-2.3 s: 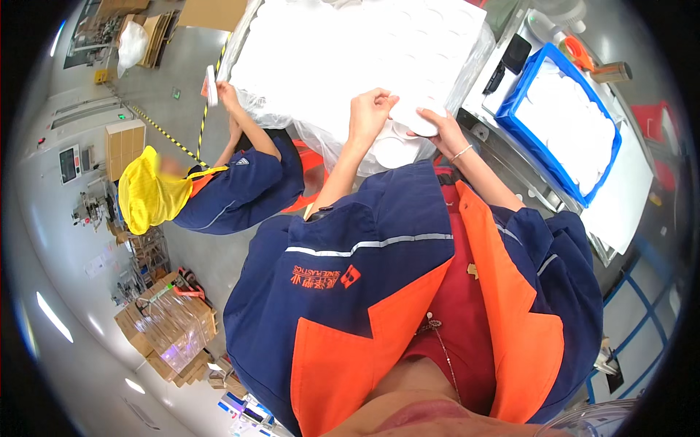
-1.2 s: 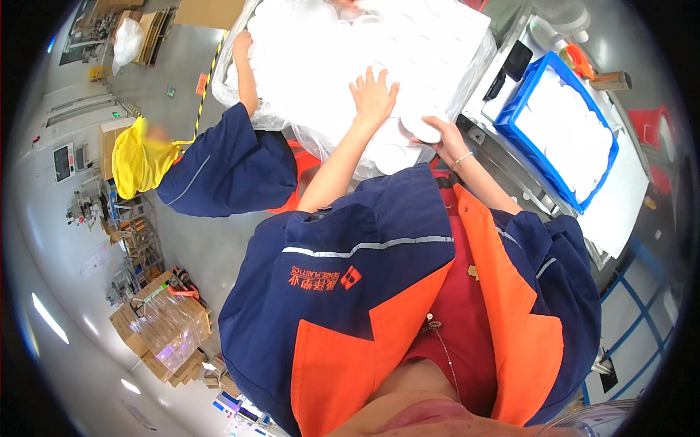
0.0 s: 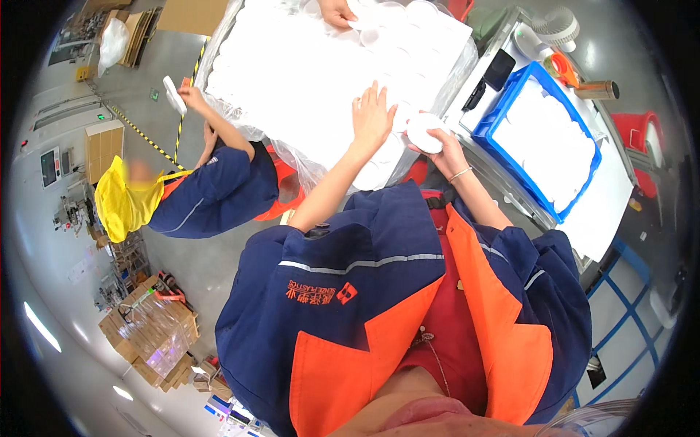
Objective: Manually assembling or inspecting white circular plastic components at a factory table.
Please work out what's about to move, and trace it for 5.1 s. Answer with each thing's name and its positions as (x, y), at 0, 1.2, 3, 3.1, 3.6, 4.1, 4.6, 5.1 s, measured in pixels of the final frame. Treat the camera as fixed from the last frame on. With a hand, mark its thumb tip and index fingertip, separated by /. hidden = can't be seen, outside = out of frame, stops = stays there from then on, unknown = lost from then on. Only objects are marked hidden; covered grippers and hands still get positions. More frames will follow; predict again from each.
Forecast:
stack of white plastic lids: (425, 132) (441, 120) (476, 110) (473, 111) (471, 111) (469, 110) (437, 115) (433, 114)
left hand: (395, 107)/(384, 87) (427, 92)/(419, 88) (437, 54)/(426, 39) (445, 70)/(438, 52) (459, 57)/(444, 40) (461, 78)/(453, 60) (411, 90)/(407, 91) (323, 67)/(319, 70)
right hand: (431, 130)/(420, 114) (449, 118)/(446, 108) (482, 105)/(472, 89) (478, 108)/(469, 91) (474, 108)/(471, 97) (474, 106)/(469, 99) (443, 105)/(438, 98) (441, 105)/(435, 100)

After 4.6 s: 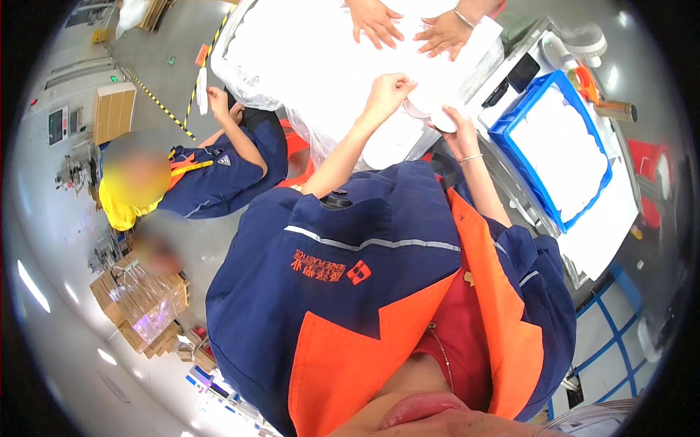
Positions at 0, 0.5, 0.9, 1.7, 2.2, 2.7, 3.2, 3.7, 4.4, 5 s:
stack of white plastic lids: (440, 116) (436, 114) (423, 113) (425, 116) (420, 120) (389, 118) (398, 115) (400, 119) (401, 120) (409, 125)
left hand: (416, 87)/(412, 88) (330, 55)/(325, 58) (320, 46)/(317, 48) (362, 48)/(351, 36) (365, 51)/(351, 43) (372, 98)/(368, 101) (302, 50)/(299, 51) (337, 51)/(316, 40) (341, 46)/(320, 44) (331, 61)/(313, 51)
right hand: (447, 106)/(442, 99) (445, 106)/(439, 101) (430, 104)/(424, 100) (428, 108)/(424, 104) (426, 114)/(420, 108) (394, 105)/(387, 102) (400, 100)/(394, 99) (401, 105)/(396, 102) (402, 107)/(396, 105) (412, 112)/(404, 110)

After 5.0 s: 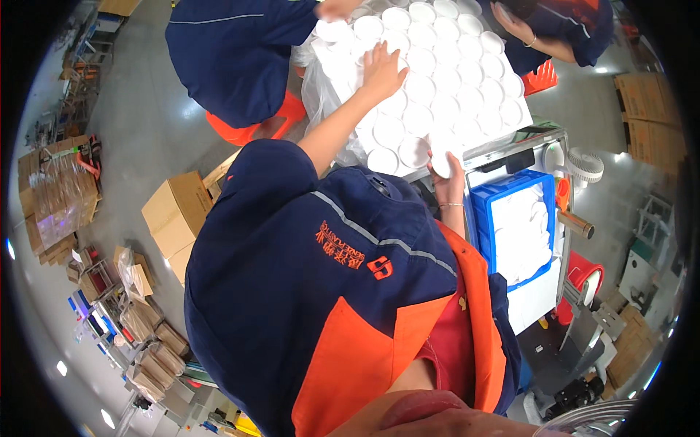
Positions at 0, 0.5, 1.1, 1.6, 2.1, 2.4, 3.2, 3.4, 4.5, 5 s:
stack of white plastic lids: (441, 161) (439, 166) (441, 166) (441, 165) (442, 169) (440, 164) (461, 179) (455, 178) (457, 179) (431, 180)
left hand: (407, 69)/(397, 51) (369, 78)/(354, 57) (359, 73)/(345, 58) (356, 60)/(343, 48) (362, 50)/(348, 41) (369, 53)/(355, 35) (417, 77)/(415, 55) (423, 73)/(416, 47) (398, 101)/(394, 79) (417, 163)/(408, 160)
right hand: (451, 153)/(442, 147) (448, 156)/(439, 151) (450, 158)/(442, 152) (451, 156)/(441, 150) (453, 161)/(444, 155) (449, 157)/(442, 152) (466, 177)/(462, 169) (461, 176)/(457, 168) (463, 177)/(458, 169) (431, 176)/(428, 165)

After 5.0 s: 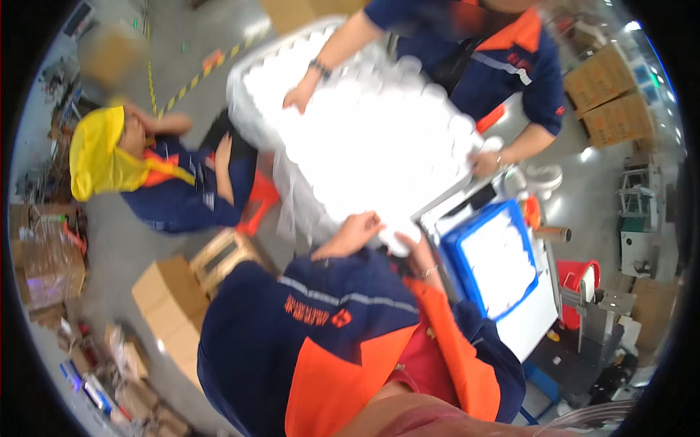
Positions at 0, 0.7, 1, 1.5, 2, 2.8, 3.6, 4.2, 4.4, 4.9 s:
round white plastic lid: hidden (388, 217) (336, 203) hidden hidden hidden hidden hidden hidden hidden
left hand: (384, 225)/(377, 224) (384, 218)/(382, 205) (330, 201)/(325, 196) (364, 240)/(363, 227) (369, 250)/(366, 237) (382, 233)/(376, 219) (388, 227)/(388, 212) (382, 232)/(385, 223) (380, 234)/(381, 227) (387, 229)/(390, 219)
right hand: (399, 233)/(396, 225) (411, 233)/(405, 223) (413, 232)/(406, 223) (408, 235)/(402, 226) (409, 235)/(401, 223) (397, 229)/(397, 222) (412, 229)/(406, 219) (410, 225)/(404, 217) (409, 225)/(402, 218) (403, 224)/(398, 216)

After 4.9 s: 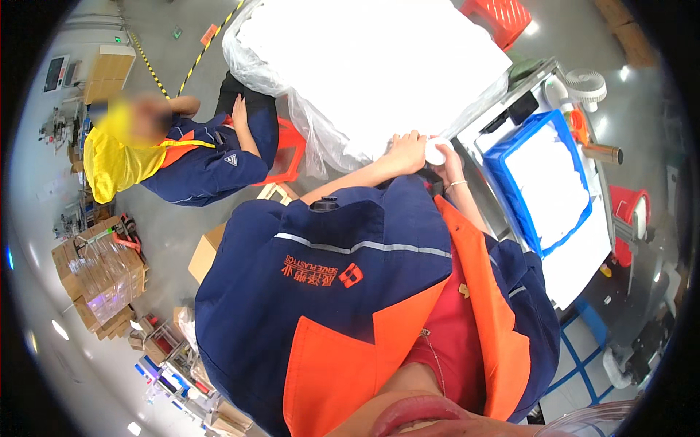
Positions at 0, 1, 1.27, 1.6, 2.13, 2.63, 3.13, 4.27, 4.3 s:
stack of white plastic lids: (436, 151) (427, 147) (429, 148) (427, 147) (428, 148) (426, 148) (426, 146) (413, 147) (413, 148)
left hand: (420, 151)/(422, 141) (370, 118)/(364, 120) (376, 128)/(372, 118) (387, 143)/(389, 127) (386, 147)/(389, 128) (390, 147)/(387, 127) (392, 154)/(386, 137) (332, 118)/(325, 120) (332, 119)/(324, 121)
right hand: (437, 144)/(430, 136) (425, 141)/(419, 129) (428, 143)/(422, 131) (426, 141)/(419, 131) (427, 143)/(419, 133) (427, 143)/(421, 133) (426, 141)/(421, 132) (412, 138)/(405, 134) (412, 138)/(405, 134)

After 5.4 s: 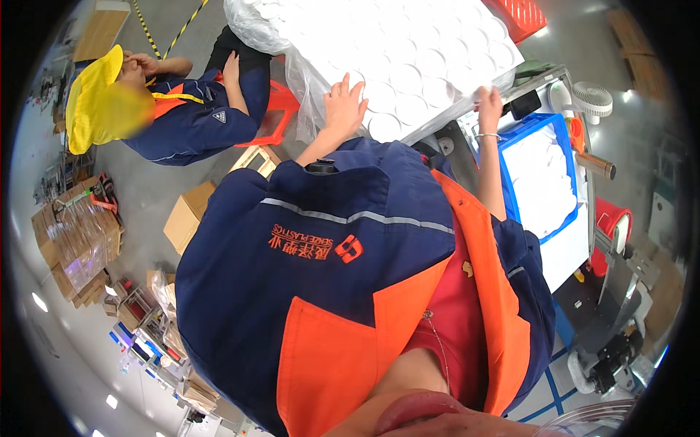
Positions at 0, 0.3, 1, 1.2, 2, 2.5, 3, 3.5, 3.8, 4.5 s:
handful of white plastic lids: hidden hidden hidden hidden hidden hidden hidden (513, 159) (564, 177) (361, 106)
left hand: (366, 100)/(361, 82) (361, 102)/(355, 83) (367, 99)/(357, 82) (365, 93)/(354, 77) (358, 101)/(349, 88) (358, 103)/(350, 88) (359, 102)/(352, 86) (356, 103)/(350, 87) (361, 90)/(355, 71) (347, 93)/(333, 62)
right hand: (479, 87)/(480, 87) (439, 96)/(453, 82) (419, 109)/(432, 87) (424, 106)/(430, 89) (469, 116)/(479, 104) (518, 184)/(537, 197) (513, 163)/(522, 158) (505, 164)/(521, 157) (559, 177)/(560, 175) (347, 117)/(364, 94)

